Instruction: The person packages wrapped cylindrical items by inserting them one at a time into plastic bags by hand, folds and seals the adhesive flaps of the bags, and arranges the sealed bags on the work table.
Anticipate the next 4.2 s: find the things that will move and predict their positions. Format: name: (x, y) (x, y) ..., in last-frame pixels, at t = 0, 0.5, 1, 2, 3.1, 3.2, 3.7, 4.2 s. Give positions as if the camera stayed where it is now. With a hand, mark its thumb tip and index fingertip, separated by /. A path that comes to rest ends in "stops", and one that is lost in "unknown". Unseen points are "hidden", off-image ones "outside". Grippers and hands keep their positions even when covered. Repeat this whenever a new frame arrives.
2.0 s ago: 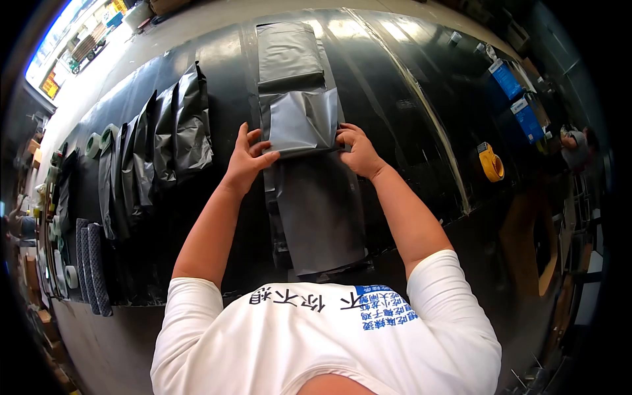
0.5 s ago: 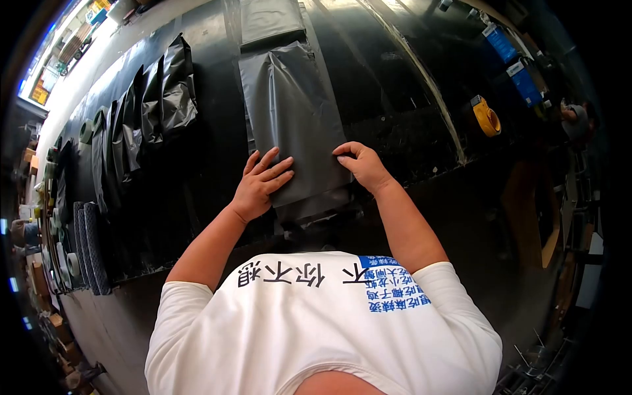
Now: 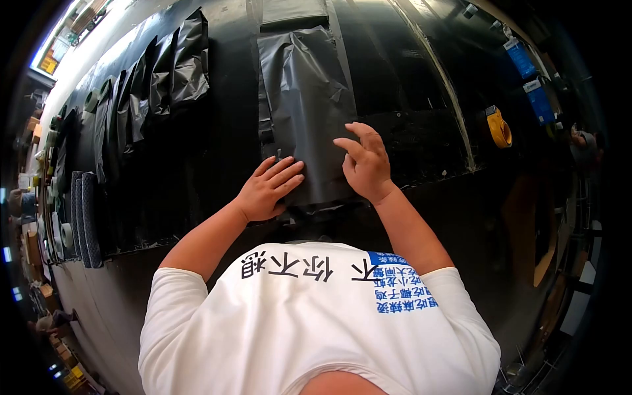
gray plastic mailer bag: (308, 114) (308, 112) (313, 100) (314, 116) (307, 113) (308, 112) (305, 106) (303, 102)
thin adhesive backing strip: hidden (316, 195) (340, 206) (375, 222) hidden hidden hidden hidden
left hand: (278, 204)/(302, 177) (287, 201)/(302, 183) (295, 199)/(304, 183) (278, 200)/(300, 186) (284, 196)/(311, 187) (283, 199)/(309, 189) (298, 196)/(299, 183) (279, 162)/(273, 174)
right hand: (349, 153)/(339, 144) (302, 219)/(299, 214) (293, 214)/(293, 208) (394, 237)/(395, 238) (355, 193)/(332, 191) (354, 191)/(339, 189) (345, 172)/(348, 172) (337, 147)/(347, 157)

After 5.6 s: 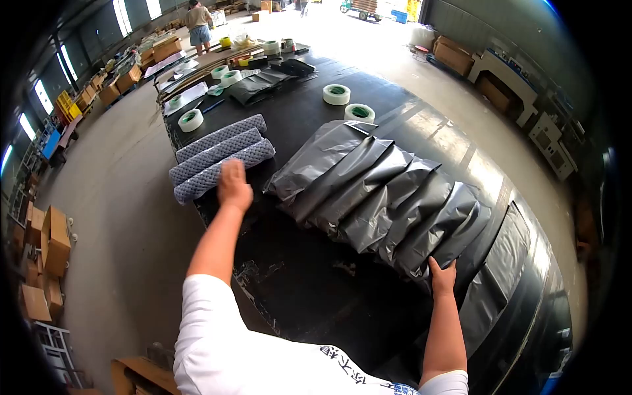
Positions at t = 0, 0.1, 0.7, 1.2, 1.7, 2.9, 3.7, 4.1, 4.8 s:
gray plastic mailer bag: (492, 286) (492, 286) (492, 286) (466, 332) (458, 367) (470, 348) (450, 362) (447, 375) (444, 372)
wrapped gray perforated mat roll: (225, 172) (227, 170) (239, 196) (407, 292) outside outside outside hidden hidden
left hand: (241, 181)/(238, 161) (208, 182)/(202, 168) (235, 219)/(236, 220) (370, 345)/(383, 327) outside (437, 386)/(444, 384) outside/(399, 388) outside outside
right hand: (431, 259)/(449, 253) (430, 258)/(447, 252) (457, 276)/(483, 260) (430, 371)/(444, 366) outside/(422, 388) outside outside outside outside

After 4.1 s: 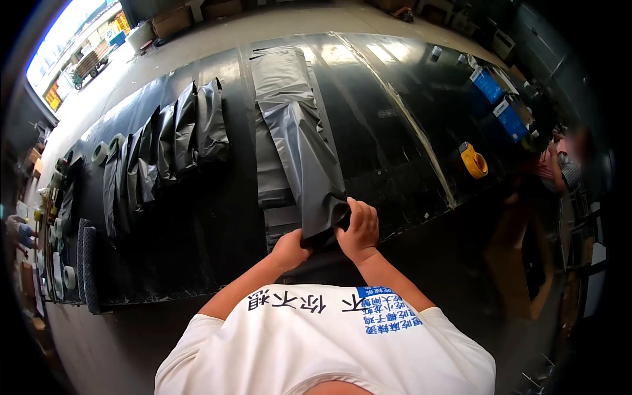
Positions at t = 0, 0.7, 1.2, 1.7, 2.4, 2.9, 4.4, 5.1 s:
gray plastic mailer bag: (308, 170) (303, 171) (300, 162) (296, 143) (292, 124) (299, 127) (303, 169) (301, 164)
left hand: (310, 251)/(308, 239) (299, 262)/(297, 253) (306, 245)/(297, 240) (263, 127)/(259, 131) (278, 65)/(280, 65) (279, 128)/(287, 117) (263, 106)/(269, 104) (263, 115)/(266, 111)
right hand: (339, 224)/(350, 199) (350, 240)/(341, 208) (333, 224)/(331, 184) (324, 128)/(322, 116) (287, 107)/(287, 101) (313, 99)/(307, 84) (347, 164)/(337, 149) (311, 103)/(309, 103)

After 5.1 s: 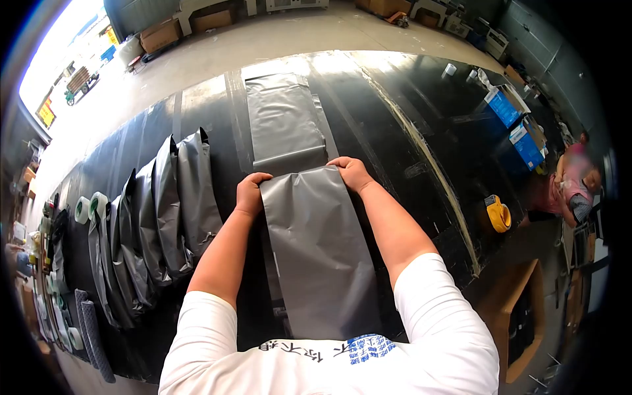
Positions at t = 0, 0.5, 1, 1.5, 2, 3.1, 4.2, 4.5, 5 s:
gray plastic mailer bag: (318, 247) (323, 255) (326, 274) (327, 278) (326, 283) (326, 280) (323, 271) (326, 281) (328, 286)
left hand: (266, 184)/(269, 177) (285, 171)/(288, 157) (346, 299)/(352, 278) (349, 339)/(361, 323) (306, 360)/(339, 350) (317, 362)/(334, 344) (306, 353)/(327, 342) (305, 355)/(324, 346) (307, 355)/(319, 346)
right hand: (327, 168)/(325, 166) (349, 211)/(355, 204) (363, 292)/(372, 267) (367, 312)/(374, 296) (377, 330)/(368, 321) (323, 370)/(324, 369) (394, 334)/(382, 339) (371, 343)/(357, 345) (377, 338)/(372, 341)

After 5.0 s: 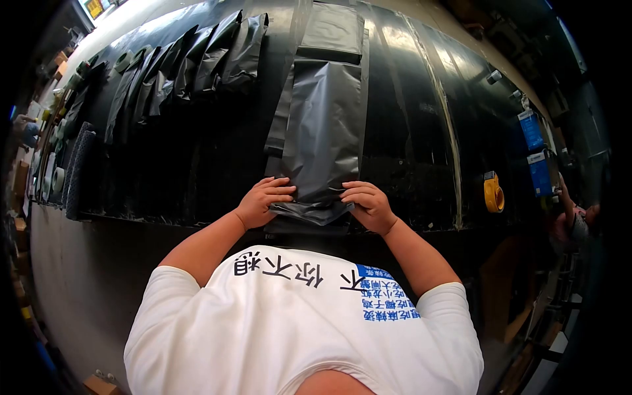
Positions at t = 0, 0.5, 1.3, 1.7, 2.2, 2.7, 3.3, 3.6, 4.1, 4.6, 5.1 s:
gray plastic mailer bag: (324, 138) (326, 126) (329, 125) (331, 123) (303, 81) (309, 85) (315, 54) (292, 38) (289, 43) (284, 45) (278, 47)
open cardboard box of boards: hidden hidden hidden hidden hidden hidden hidden hidden (190, 394) outside outside
left hand: (275, 207)/(290, 199) (286, 182)/(280, 190) (324, 207)/(306, 165) (316, 208)/(307, 168) (292, 155)/(284, 111) (295, 156)/(296, 116) (296, 122)/(293, 104) (283, 146)/(286, 120) (258, 162)/(263, 141) (216, 380)/(230, 392) (249, 364)/(251, 363)
right hand: (350, 206)/(345, 202) (353, 180)/(354, 189) (353, 187)/(350, 179) (360, 158)/(367, 154) (296, 110)/(309, 111) (305, 125)/(327, 122) (325, 92)/(336, 91) (297, 56)/(310, 56) (280, 59)/(295, 55) (266, 152)/(269, 126) (293, 132)/(299, 109)

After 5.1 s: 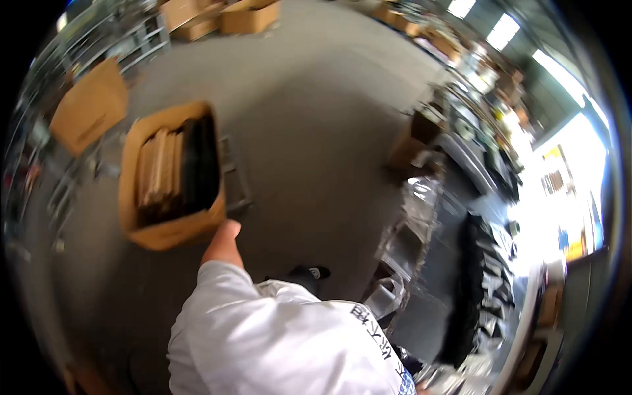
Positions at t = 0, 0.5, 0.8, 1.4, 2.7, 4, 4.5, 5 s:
gray plastic mailer bag: (435, 390) (435, 390) (435, 390) (435, 390) (435, 389) outside stops
wrapped gray perforated mat roll: (466, 164) (466, 167) (466, 170) (456, 176) outside outside (390, 394) hidden
open cardboard box of boards: (173, 176) (292, 188) stops
left hand: (234, 225)/(231, 224) (426, 182)/(431, 169) (463, 164)/(470, 155) (452, 178)/(452, 172) (414, 378)/(416, 382) (396, 386)/(402, 388) (396, 381)/(397, 382) (394, 378)/(398, 381)
right hand: (423, 374)/(434, 379) (413, 378)/(424, 385) (411, 381)/(425, 385) (417, 377)/(427, 385) outside outside/(404, 394) (386, 391)/outside (389, 390)/(390, 391)

